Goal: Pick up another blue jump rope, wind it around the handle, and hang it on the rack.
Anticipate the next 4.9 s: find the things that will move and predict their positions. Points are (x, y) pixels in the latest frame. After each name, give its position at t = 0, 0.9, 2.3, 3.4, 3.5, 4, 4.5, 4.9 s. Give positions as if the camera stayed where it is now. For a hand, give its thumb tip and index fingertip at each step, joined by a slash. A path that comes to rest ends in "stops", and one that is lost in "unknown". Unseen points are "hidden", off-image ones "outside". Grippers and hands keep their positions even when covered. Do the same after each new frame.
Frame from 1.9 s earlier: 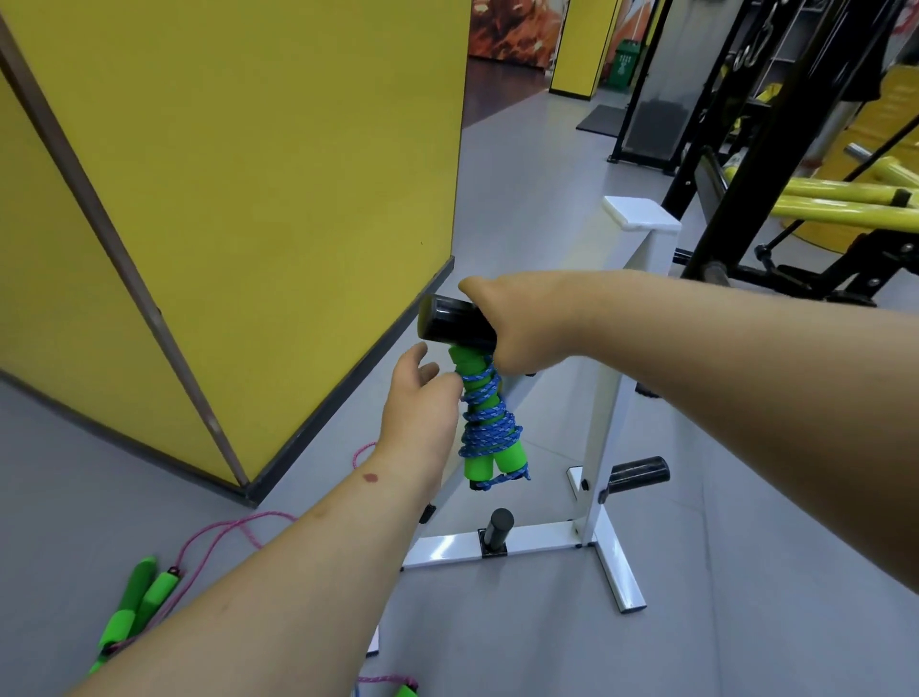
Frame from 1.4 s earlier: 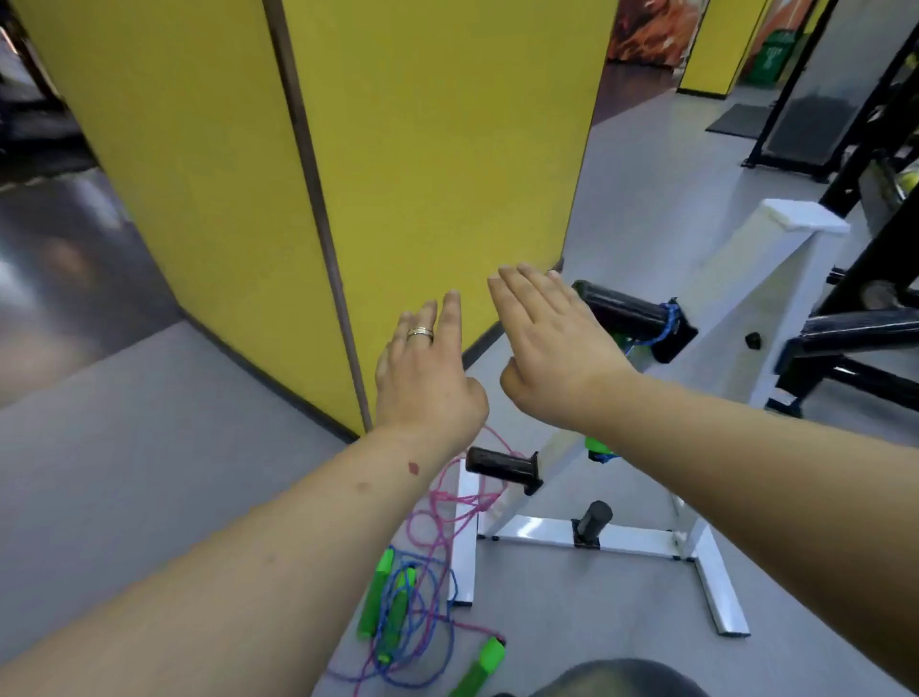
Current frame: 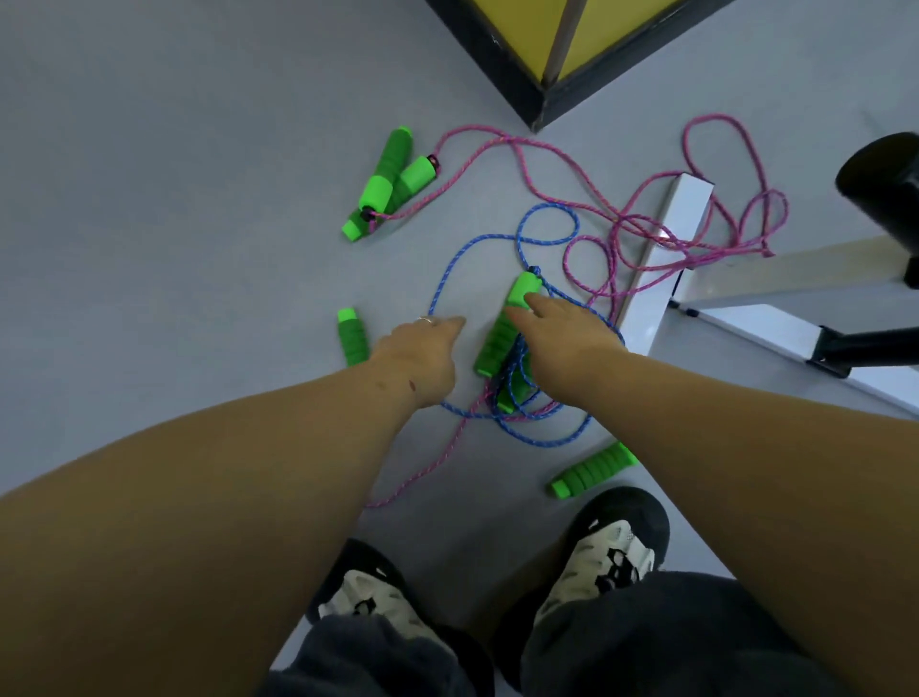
blue jump rope with green handles: (510, 352) (555, 251) hidden hidden hidden hidden hidden hidden
left hand: (441, 363)/(455, 311) (506, 286)/(496, 253) unknown
right hand: (546, 359)/(513, 307) (565, 245)/(551, 199) unknown

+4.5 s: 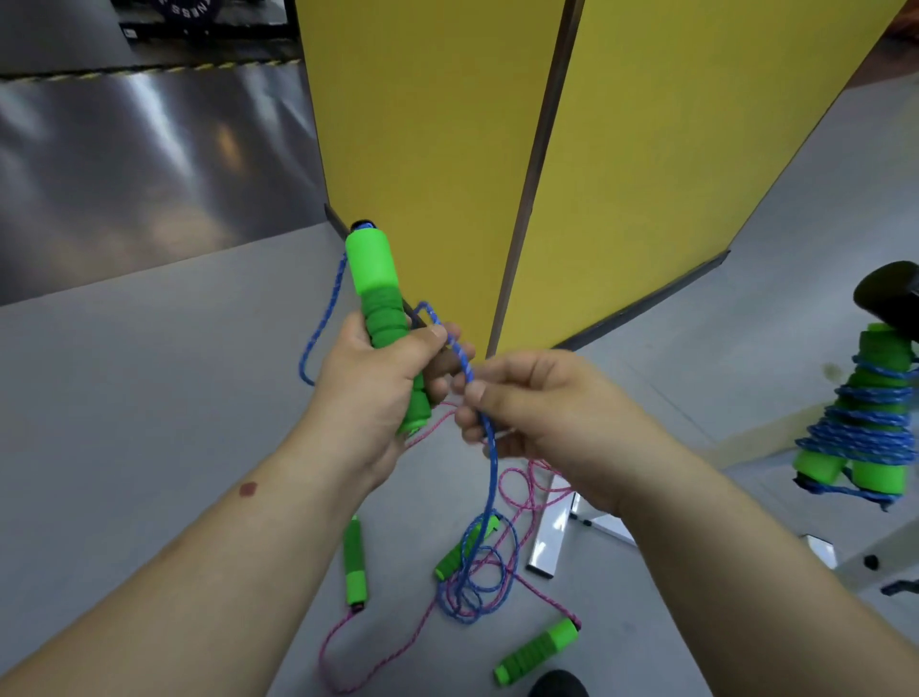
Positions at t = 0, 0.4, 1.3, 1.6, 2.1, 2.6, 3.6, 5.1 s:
blue jump rope with green handles: (386, 323) (416, 328) (432, 344) (400, 322) (428, 334) (447, 340) (466, 355) (447, 354)
left hand: (441, 327)/(415, 320) (471, 354)/(443, 332) (491, 364)/(461, 344) (465, 346)/(431, 329) (486, 371)/(460, 345) (498, 376)/(481, 346) (519, 391)/(509, 343) (500, 379)/(483, 337)
right hand: (470, 387)/(454, 393) (472, 359)/(457, 389) (503, 325)/(489, 320) (470, 357)/(445, 395) (491, 337)/(467, 370) (504, 324)/(481, 349) (519, 313)/(491, 328) (513, 318)/(496, 307)

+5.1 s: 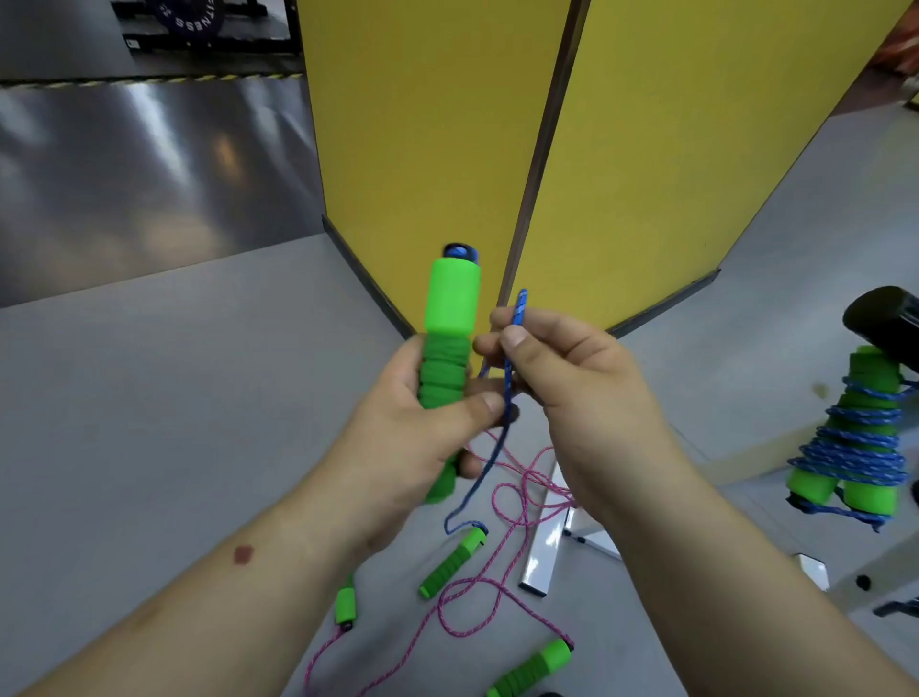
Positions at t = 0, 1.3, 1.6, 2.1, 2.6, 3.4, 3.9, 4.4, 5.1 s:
blue jump rope with green handles: (445, 371) (446, 354) (391, 337) (378, 326) (384, 322) (393, 340) (501, 420) (503, 417) (494, 429)
left hand: (498, 396)/(482, 355) (505, 388)/(482, 349) (449, 344)/(424, 337) (434, 338)/(415, 329) (444, 338)/(422, 326) (450, 349)/(426, 336) (552, 475)/(503, 409) (544, 483)/(500, 417) (521, 482)/(494, 429)
right hand: (512, 336)/(495, 325) (517, 331)/(486, 344) (469, 394)/(448, 388) (458, 428)/(437, 431) (452, 393)/(434, 401) (463, 408)/(444, 413) (577, 293)/(560, 286) (601, 291)/(584, 287) (509, 305)/(498, 343)

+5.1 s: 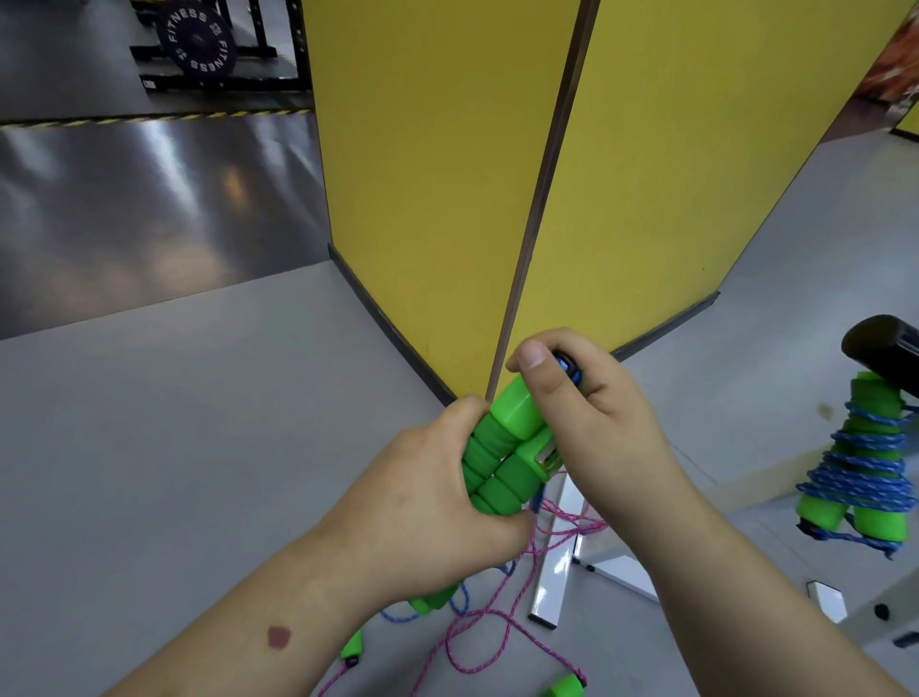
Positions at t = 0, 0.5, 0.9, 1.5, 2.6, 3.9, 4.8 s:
blue jump rope with green handles: (507, 460) (512, 448) (503, 449) (471, 355) hidden hidden hidden
left hand: (534, 512)/(506, 460) (518, 483)/(503, 391) (498, 477)/(484, 417) (480, 391)/(436, 331) unknown
right hand: (519, 341)/(509, 376) (546, 328)/(536, 363) (511, 358)/(523, 408) (591, 347)/(596, 397) unknown

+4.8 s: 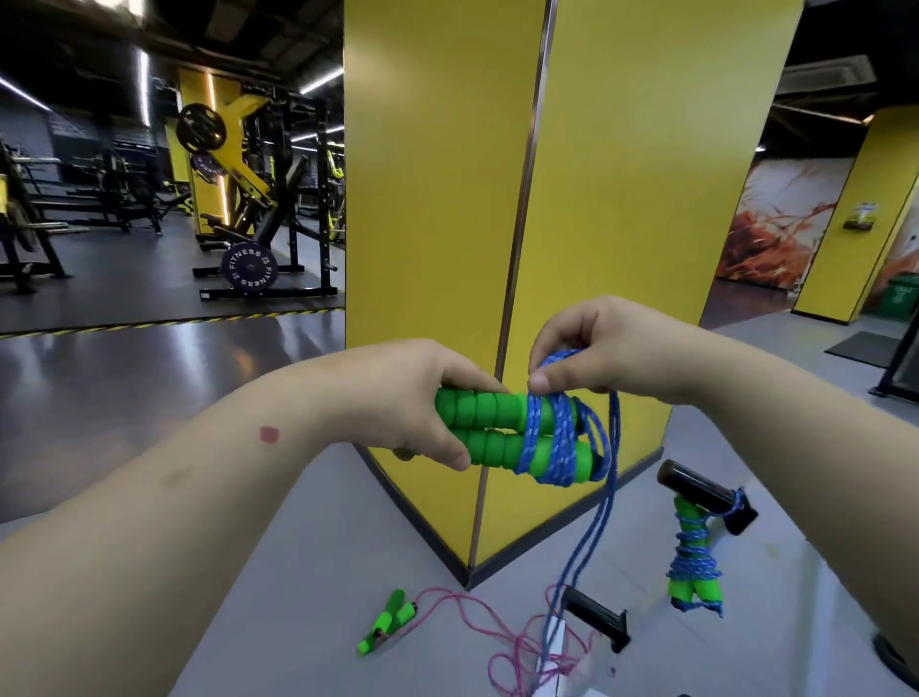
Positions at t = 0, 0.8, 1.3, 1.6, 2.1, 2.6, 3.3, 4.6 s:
blue jump rope with green handles: (514, 433) (539, 387) (515, 428) (541, 301) (469, 330) (501, 384) (472, 489) (491, 509)
left hand: (468, 461)/(509, 397) (480, 420)/(499, 359) (485, 432)/(499, 386) (492, 324)/(498, 315) (450, 336)/(446, 342) (502, 369)/(469, 343) (511, 395)/(520, 367) (555, 467)/(527, 411)
right hand: (524, 386)/(535, 376) (535, 342)/(549, 349) (515, 398)/(531, 393) (513, 353)/(532, 373) (477, 410)/(496, 414) (506, 357)/(493, 358) (513, 335)/(497, 324) (547, 370)/(553, 371)

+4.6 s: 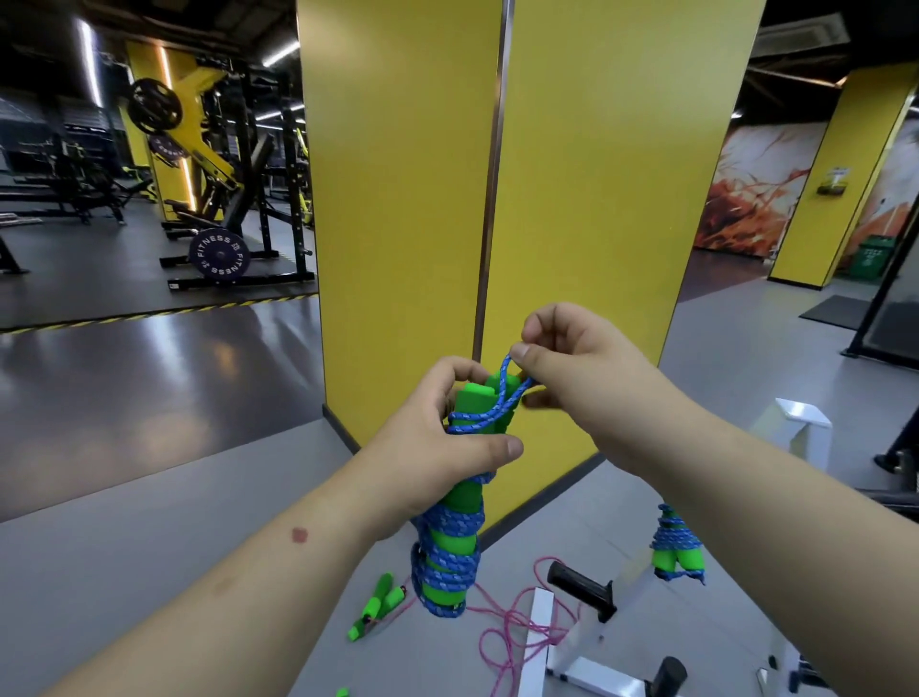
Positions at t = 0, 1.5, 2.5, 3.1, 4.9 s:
blue jump rope with green handles: (457, 500) (479, 490) (480, 467) (482, 435) (632, 475)
left hand: (524, 451)/(494, 392) (498, 399)/(483, 372) (501, 401)/(494, 360) (478, 336)/(467, 346) (619, 418)/(593, 425)
right hand: (514, 346)/(520, 347) (494, 418)/(499, 432) (500, 411)/(497, 414) (502, 396)/(522, 403) (650, 412)/(676, 429)

